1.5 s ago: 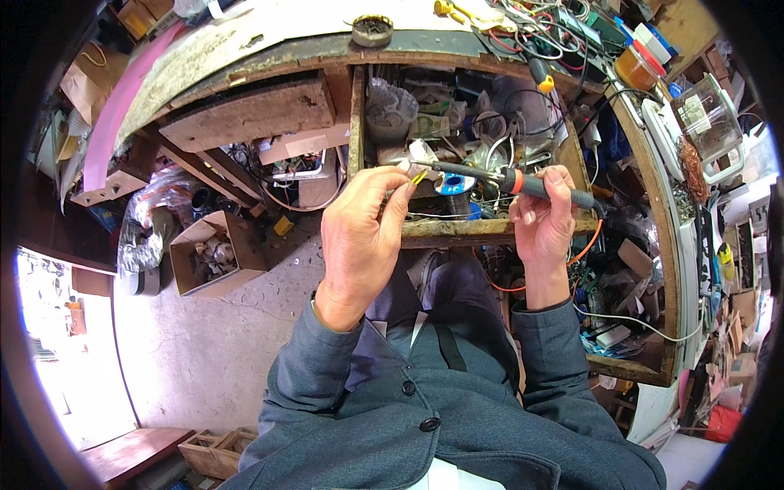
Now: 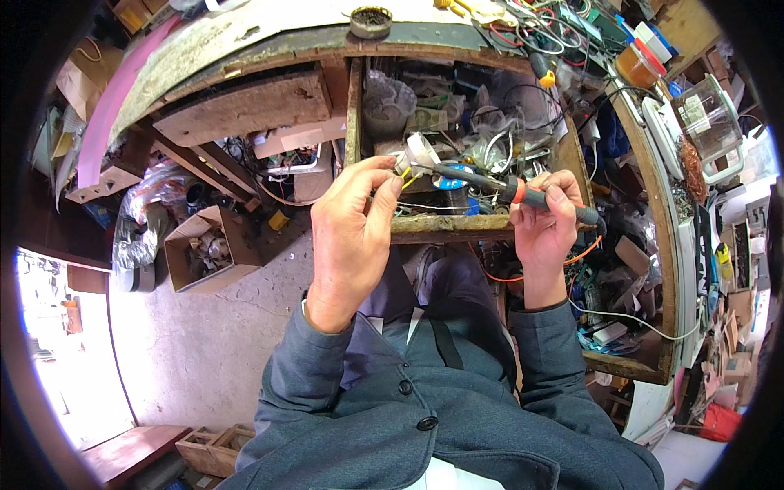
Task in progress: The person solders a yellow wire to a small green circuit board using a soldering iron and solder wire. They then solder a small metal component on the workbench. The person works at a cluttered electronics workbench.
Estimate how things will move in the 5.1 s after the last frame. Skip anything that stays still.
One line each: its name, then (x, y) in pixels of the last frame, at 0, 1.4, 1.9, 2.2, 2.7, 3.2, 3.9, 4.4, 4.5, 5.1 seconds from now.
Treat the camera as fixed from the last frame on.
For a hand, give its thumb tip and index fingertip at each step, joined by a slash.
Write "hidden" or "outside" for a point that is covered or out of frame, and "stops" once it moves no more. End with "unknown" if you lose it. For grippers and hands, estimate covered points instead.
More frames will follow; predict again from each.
short yellow wires: (402, 178) (403, 180) (401, 176) (400, 176) (400, 174) (398, 175) (399, 173) (398, 175) (398, 176) (383, 178)
left hand: (395, 182)/(392, 178) (394, 180)/(390, 178) (392, 184)/(392, 176) (393, 185)/(391, 178) (391, 185)/(389, 178) (390, 185)/(389, 178) (390, 185)/(388, 178) (390, 184)/(389, 176) (390, 185)/(388, 177) (378, 190)/(372, 184)

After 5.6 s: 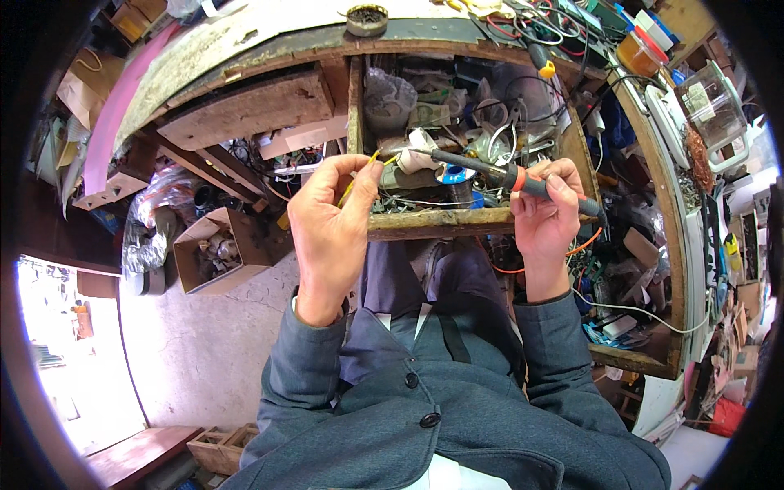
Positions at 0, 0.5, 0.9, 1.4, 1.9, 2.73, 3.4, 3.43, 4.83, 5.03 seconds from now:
short yellow wires: (360, 176) (351, 169) (358, 169) (360, 167) (361, 166) (361, 161) stops
left hand: (374, 167)/(370, 167) (374, 164)/(370, 160) (375, 169)/(371, 161) (376, 169)/(372, 160) (378, 167)/(373, 162) (377, 162)/(372, 167) (372, 159)/(381, 180) stops

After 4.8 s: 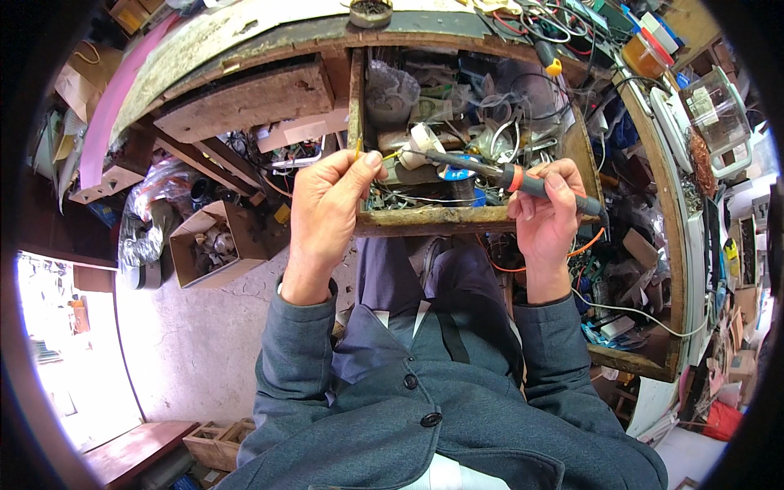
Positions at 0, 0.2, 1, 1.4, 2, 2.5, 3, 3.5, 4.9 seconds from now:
soldering iron with grey and orange handle: (513, 178) (522, 177) (519, 179) (529, 173) (565, 149) (558, 151) (558, 153) (558, 147) (500, 126)
short yellow wires: (360, 153) (358, 153) (365, 168) (355, 158) (353, 96) (384, 86) (411, 110) (401, 107) (410, 184)
white round lamp base: (421, 145) (421, 145) (421, 145) (421, 145) (421, 145) (421, 145) (425, 151) (425, 142) (437, 209)
left hand: (376, 155)/(384, 180) (376, 158)/(382, 177) (386, 174)/(379, 171) (375, 160)/(367, 157) (383, 110)/(380, 112) (405, 102)/(400, 109) (424, 127)/(404, 144) (409, 128)/(413, 128) (404, 196)/(427, 165)
right hand: (553, 175)/(547, 176) (560, 175)/(551, 176) (560, 178)/(551, 178) (569, 176)/(558, 172) (598, 160)/(594, 158) (593, 160)/(585, 155) (593, 162)/(584, 156) (593, 158)/(586, 154) (475, 186)/(505, 147)

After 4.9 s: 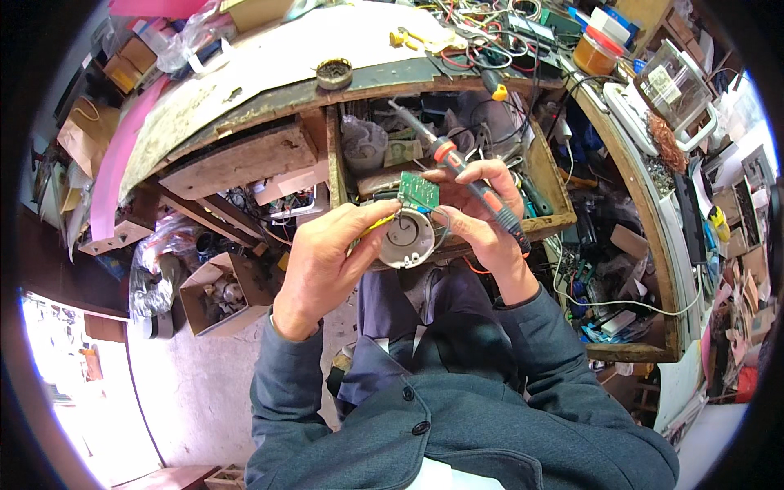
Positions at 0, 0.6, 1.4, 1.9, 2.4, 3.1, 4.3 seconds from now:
soldering iron with grey and orange handle: (451, 159) (433, 164) (439, 222) (441, 216) (466, 226) (489, 263) (483, 275)
short yellow wires: (381, 222) (357, 203) (378, 239) (381, 238) (390, 235) (393, 236) (395, 240)
white round lamp base: (404, 239) (381, 223) (389, 222) stops
small green circuit board: (419, 191) (400, 188) (411, 242) (412, 242) (417, 244) stops
left hand: (377, 232)/(392, 204) (362, 210)/(361, 199) (393, 249)/(392, 243) (395, 247)/(389, 234) (401, 246)/(393, 236) stops
right hand: (438, 214)/(458, 177) (410, 211)/(427, 190) (418, 271)/(424, 260) (417, 265)/(432, 253) (462, 278)/(475, 237) (509, 290)/(506, 264) (497, 306)/(485, 289)

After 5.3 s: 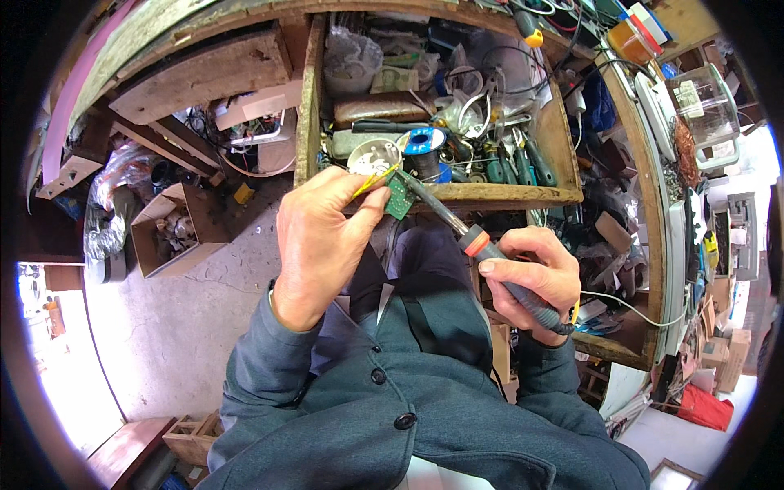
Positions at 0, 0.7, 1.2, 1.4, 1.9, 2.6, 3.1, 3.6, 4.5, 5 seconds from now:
soldering iron with grey and orange handle: (477, 243) (456, 156) (436, 159) (436, 157) (431, 152) (439, 156) stops
short yellow wires: (370, 184) (358, 180) (334, 180) (281, 5) outside (323, 165) (363, 197) (371, 189) (373, 193) (369, 195)
left hand: (378, 196)/(374, 179) (376, 193)/(368, 180) (359, 175)/(350, 163) (292, 11)/(288, 13) outside (337, 115)/(353, 126) (382, 190)/(375, 185) (384, 186)/(376, 175) (386, 187)/(375, 177) (387, 183)/(375, 183)
right hand: (486, 282)/(482, 262) (404, 230)/(437, 196) (403, 212)/(423, 193) (405, 211)/(423, 193) (399, 205)/(420, 188) (403, 210)/(425, 191) (400, 214)/(421, 194) stops

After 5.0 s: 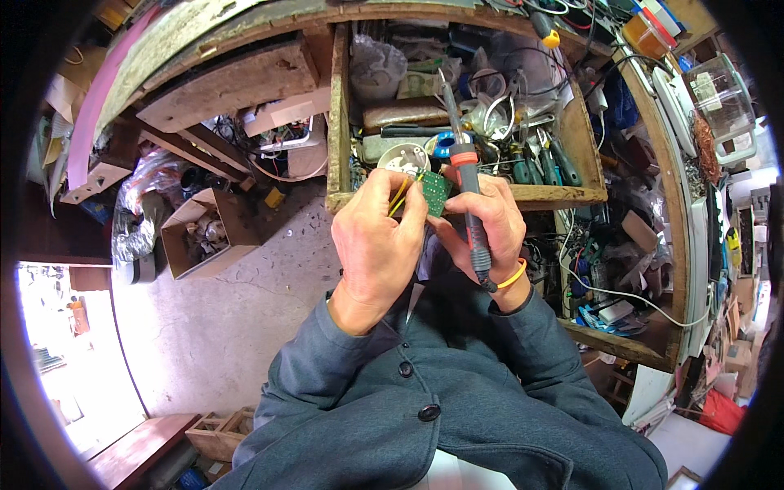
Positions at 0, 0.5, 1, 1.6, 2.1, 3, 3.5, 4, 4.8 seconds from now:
soldering iron with grey and orange handle: (464, 159) (465, 160) (465, 162) (528, 180) (527, 227) stops
right hand: (432, 218)/(451, 197) (432, 219)/(453, 199) (434, 218)/(449, 199) (528, 238)/(550, 191) (555, 251)/(548, 224) (535, 260)/(536, 235) stops

